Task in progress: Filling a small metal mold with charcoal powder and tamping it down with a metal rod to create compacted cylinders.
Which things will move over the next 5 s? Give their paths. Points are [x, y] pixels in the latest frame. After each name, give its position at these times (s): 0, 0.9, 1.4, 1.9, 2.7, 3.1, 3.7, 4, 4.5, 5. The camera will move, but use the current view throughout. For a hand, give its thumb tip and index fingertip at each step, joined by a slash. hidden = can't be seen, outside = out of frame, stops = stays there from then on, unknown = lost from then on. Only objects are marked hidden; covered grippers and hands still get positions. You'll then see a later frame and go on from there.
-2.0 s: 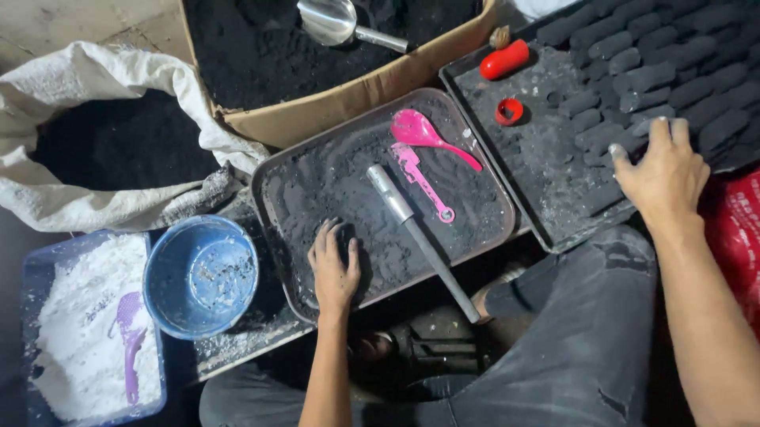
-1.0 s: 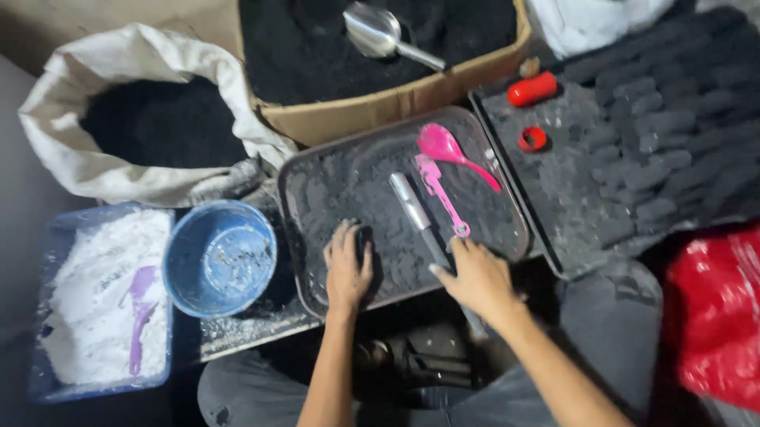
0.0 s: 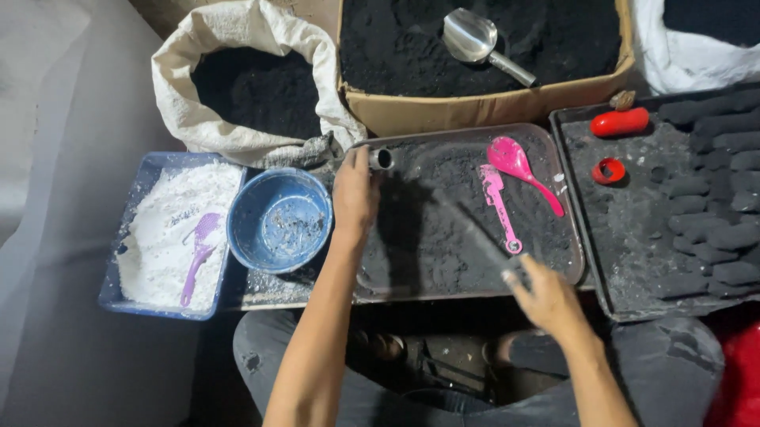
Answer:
small silver metal tube mold: [379, 160] [359, 240] [353, 242] [349, 245] [340, 254] [333, 253] stops
long dark gray metal rod: [499, 257] [526, 239] stops
left hand: [381, 172]/[370, 148] [376, 234]/[363, 220] [376, 235]/[359, 223] [374, 238]/[357, 226] [364, 243]/[349, 233] [356, 243]/[343, 232] [348, 244]/[331, 231] [351, 241]/[337, 230] stops
right hand: [509, 279]/[519, 262] [405, 178]/[418, 152] [374, 167]/[384, 151] [349, 176]/[351, 168] [388, 236]/[389, 231] [374, 230]/[378, 215] [359, 241]/[361, 222] [358, 265]/[356, 246] [359, 281]/[355, 273] [371, 289]/[368, 287]

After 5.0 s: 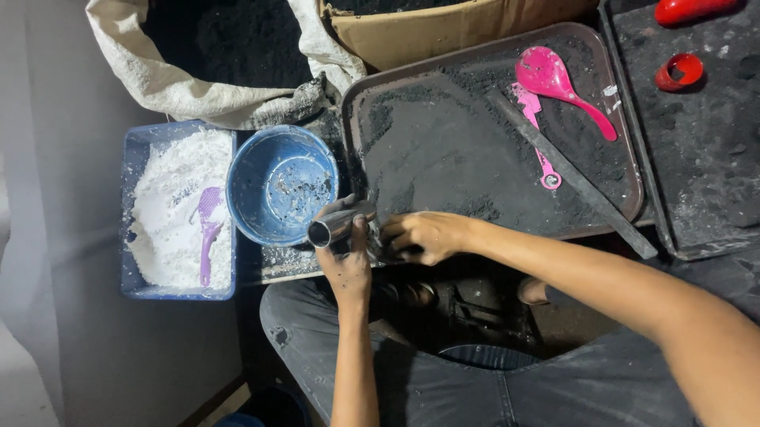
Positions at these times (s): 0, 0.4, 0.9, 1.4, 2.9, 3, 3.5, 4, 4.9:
small silver metal tube mold: [337, 225] [343, 223] [389, 191] [388, 177] stops
left hand: [362, 215]/[344, 201] [371, 213]/[355, 204] [413, 182]/[395, 169] [407, 176]/[394, 169] [409, 179]/[394, 170] [409, 178]/[394, 170] [407, 180]/[392, 172] [406, 180]/[392, 173] [404, 185]/[385, 165]
right hand: [393, 258]/[389, 255] [422, 256]/[421, 249] [472, 224]/[465, 204] [460, 259]/[437, 249] [459, 220]/[485, 222] [460, 207]/[481, 216] [508, 108]/[498, 132] [518, 107]/[518, 140] [420, 150]/[418, 135]

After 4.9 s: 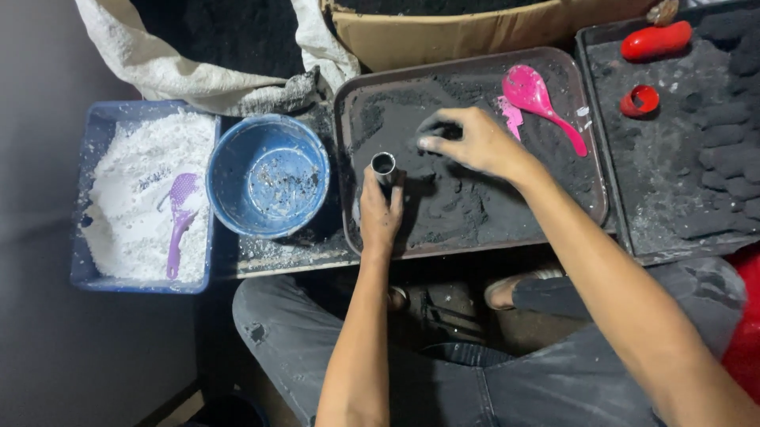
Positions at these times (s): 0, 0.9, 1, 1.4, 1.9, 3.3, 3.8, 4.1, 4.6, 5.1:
right hand: [423, 146]/[420, 132] [385, 171]/[380, 157] [385, 170]/[378, 158] [389, 171]/[381, 157] [392, 174]/[390, 164] [462, 241]/[450, 214] [463, 224]/[464, 216] [450, 207]/[458, 204] [472, 115]/[465, 143] [441, 100]/[434, 110]

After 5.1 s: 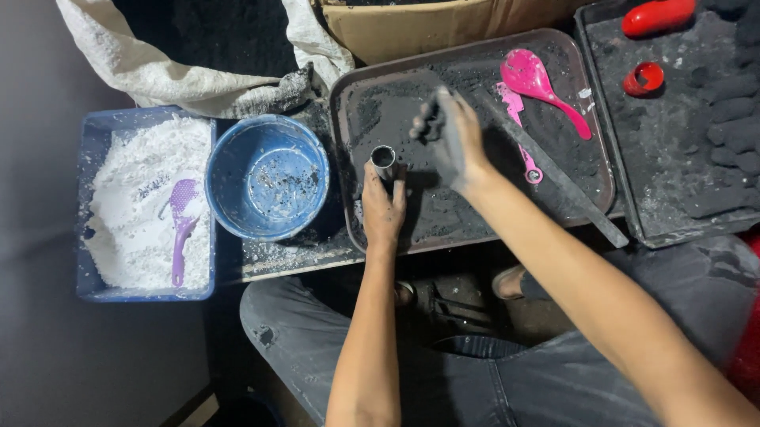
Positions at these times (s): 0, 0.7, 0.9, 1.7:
left hand: [400, 177]/[384, 162] [398, 178]/[372, 156] [399, 179]/[372, 158] [399, 180]/[367, 160]
right hand: [439, 91]/[433, 101] [370, 164]/[367, 152] [431, 163]/[425, 134] [452, 166]/[490, 106]

